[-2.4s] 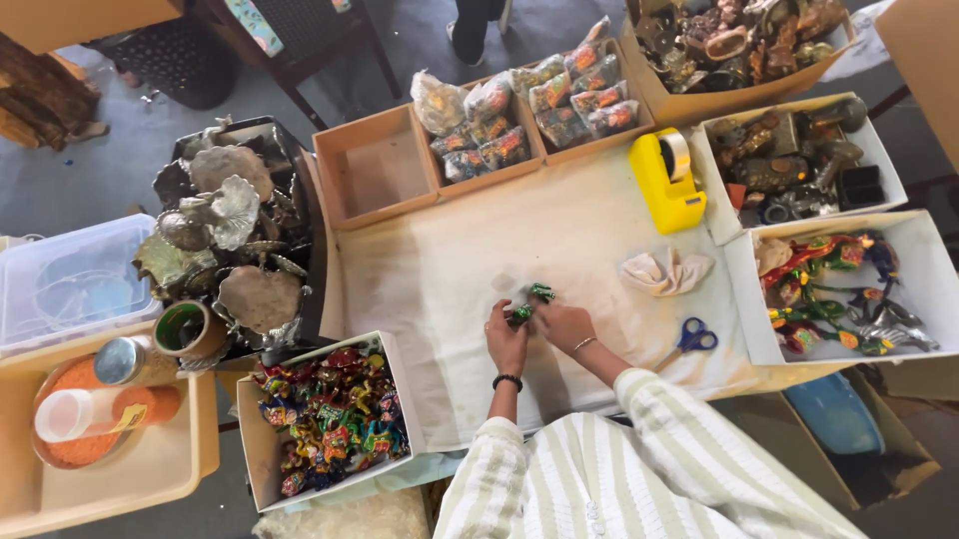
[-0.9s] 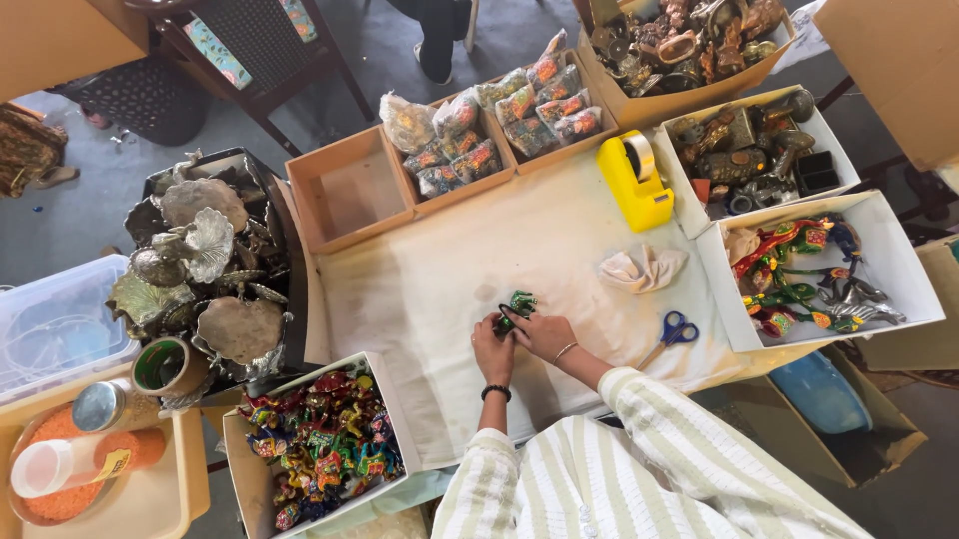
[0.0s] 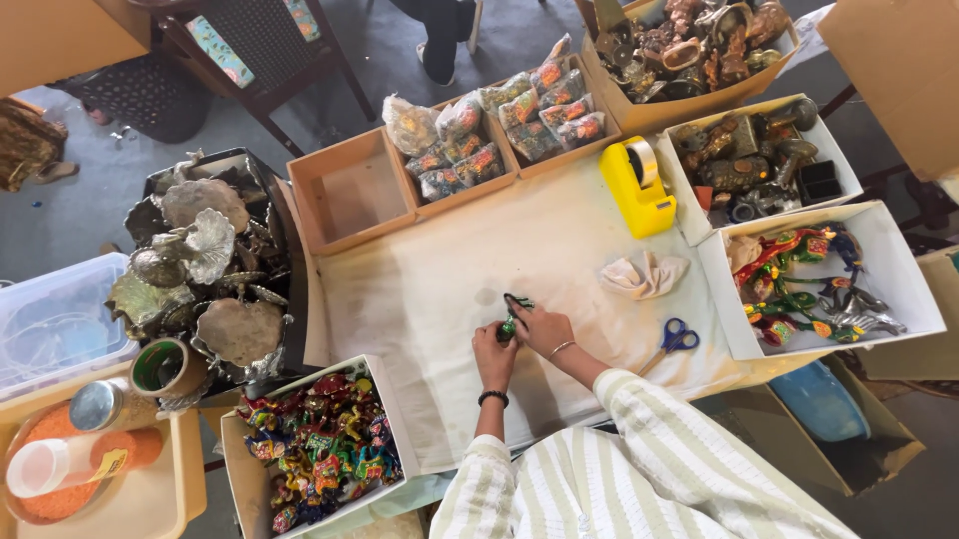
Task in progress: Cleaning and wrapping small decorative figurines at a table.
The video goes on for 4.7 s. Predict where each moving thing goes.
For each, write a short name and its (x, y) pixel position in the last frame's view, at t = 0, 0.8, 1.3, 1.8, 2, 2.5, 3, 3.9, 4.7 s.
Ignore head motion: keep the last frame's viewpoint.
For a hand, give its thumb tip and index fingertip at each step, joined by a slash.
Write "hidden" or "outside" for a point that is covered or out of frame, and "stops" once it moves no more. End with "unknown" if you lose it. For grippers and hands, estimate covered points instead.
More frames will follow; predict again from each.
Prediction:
green painted animal figurine: (508, 323) (503, 315) (463, 295) (473, 302) (477, 304) (476, 308) (479, 304) (484, 309) (500, 309)
small black brush: (512, 307) (525, 301) (487, 300) (490, 293) (482, 338) (480, 337) (484, 327) (501, 321) (515, 274)
left hand: (516, 336)/(504, 322) (499, 316)/(494, 308) (441, 289)/(467, 284) (482, 296)/(495, 290) (464, 299)/(479, 303) (462, 303)/(477, 305) (465, 306)/(480, 301) (456, 303)/(485, 289) (483, 293)/(496, 274)
right hand: (515, 322)/(508, 298) (522, 307)/(524, 291) (485, 312)/(484, 289) (493, 300)/(485, 273) (485, 347)/(478, 323) (483, 346)/(472, 321) (486, 338)/(476, 322) (502, 335)/(497, 322) (514, 284)/(511, 246)

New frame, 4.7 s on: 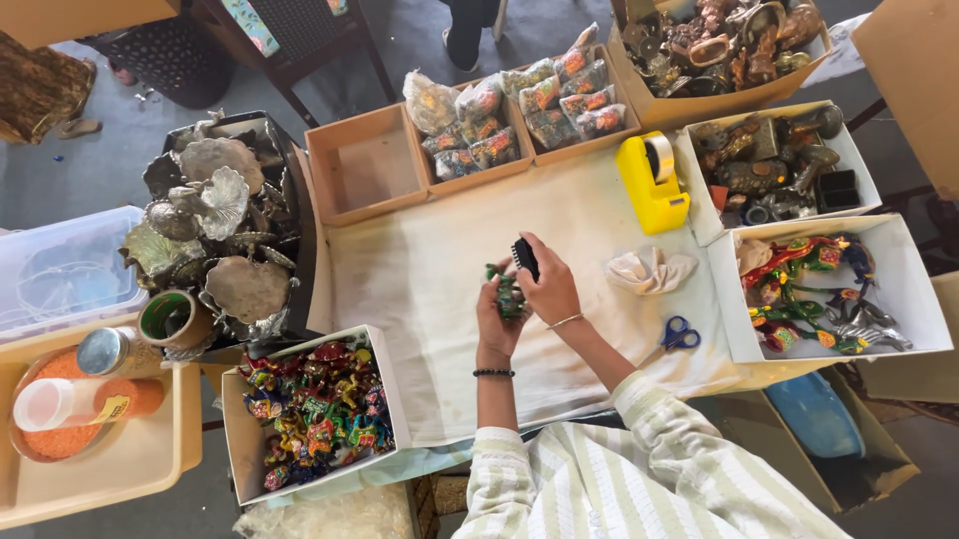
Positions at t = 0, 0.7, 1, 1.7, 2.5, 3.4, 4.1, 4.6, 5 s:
green painted animal figurine: (508, 295) (487, 288) (473, 286) (473, 294) (483, 292) (472, 285) (535, 308) (515, 309) (533, 304)
small black brush: (526, 260) (502, 301) (492, 294) (483, 305) (478, 263) (511, 319) (565, 298) (513, 318) (507, 327)
left hand: (492, 278)/(507, 261) (471, 284)/(492, 265) (452, 284)/(475, 265) (457, 290)/(477, 269) (460, 280)/(484, 257) (441, 276)/(465, 262) (533, 327)/(524, 295) (522, 328)/(505, 305) (523, 330)/(505, 307)
right hand: (524, 269)/(524, 232) (499, 304)/(494, 279) (489, 294)/(487, 271) (478, 309)/(472, 286) (473, 268)/(468, 250) (503, 306)/(501, 289) (566, 307)/(566, 283) (526, 314)/(517, 307) (515, 323)/(502, 316)

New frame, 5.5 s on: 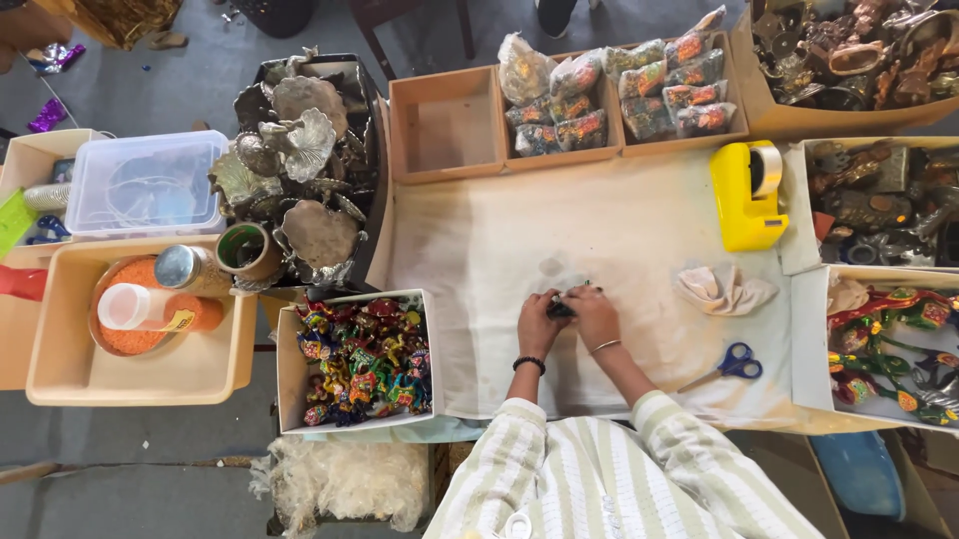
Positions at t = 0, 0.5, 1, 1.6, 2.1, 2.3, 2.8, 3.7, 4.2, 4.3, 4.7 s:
small black brush: (559, 310) (560, 310) (558, 313) (556, 313) (559, 312) (556, 312) (552, 314) (584, 300) (583, 300) (563, 312) (574, 301)
right hand: (572, 307)/(562, 296) (574, 311)/(564, 299) (569, 311)/(562, 303) (567, 316)/(557, 306) (571, 314)/(562, 303) (563, 306)/(556, 298) (559, 314)/(550, 304) (598, 302)/(586, 287) (594, 300)/(588, 288) (574, 310)/(564, 303) (586, 303)/(578, 289)

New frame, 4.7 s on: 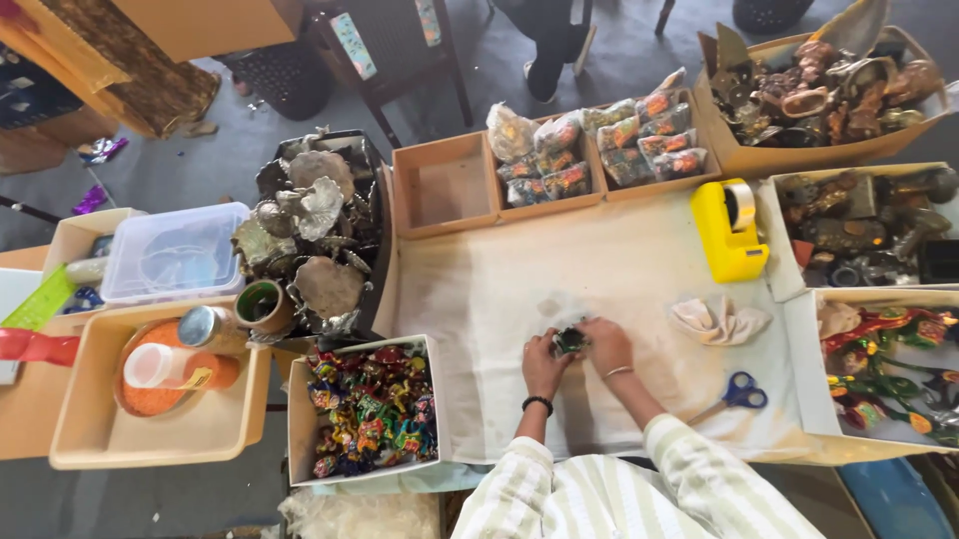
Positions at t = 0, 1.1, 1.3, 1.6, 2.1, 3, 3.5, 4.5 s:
green painted animal figurine: (565, 343) (585, 330) (569, 338) (584, 330) (585, 330) (570, 338) (574, 337) (577, 332)
small black brush: (574, 335) (556, 350) (579, 330) (559, 352) (557, 349) (579, 332) (584, 328) (593, 328)
right hand: (585, 336)/(577, 324) (565, 349)/(554, 340) (590, 335)/(580, 324) (568, 348)/(556, 339) (564, 349)/(554, 340) (590, 333)/(579, 321) (586, 343)/(583, 322) (603, 332)/(594, 316)

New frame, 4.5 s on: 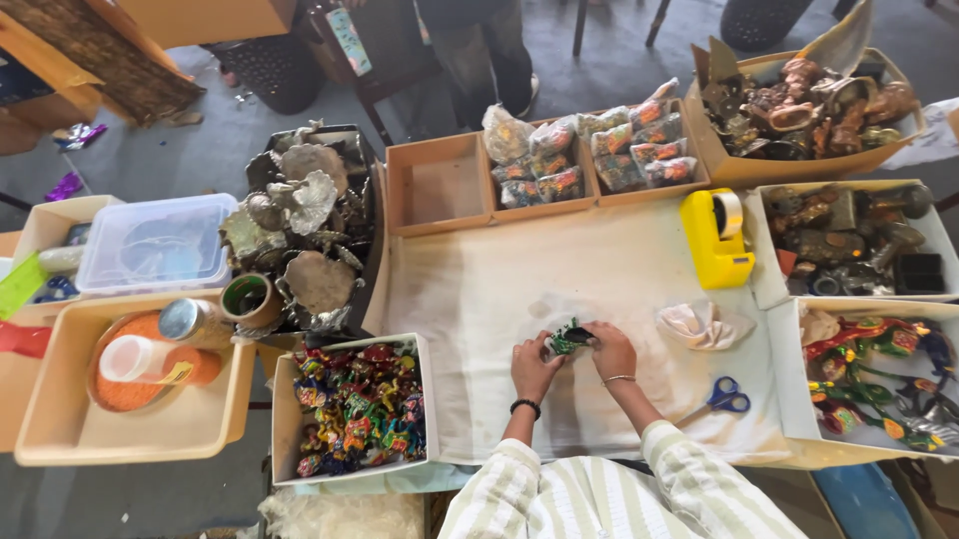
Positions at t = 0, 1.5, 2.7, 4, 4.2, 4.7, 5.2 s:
green painted animal figurine: (563, 338) (561, 348) (570, 364) (546, 370) (554, 361) stops
small black brush: (580, 335) (570, 340) (609, 357) (563, 355) (547, 360) (562, 347) (569, 342)
left hand: (565, 358)/(551, 335) (561, 363)/(548, 341) (579, 391)/(563, 374) (552, 377)/(555, 380) stops
right hand: (589, 339)/(581, 323) (584, 344)/(572, 331) (618, 367)/(614, 351) (560, 366)/(567, 345) (546, 370)/(550, 351) (557, 354)/(566, 339) (564, 349)/(576, 331)

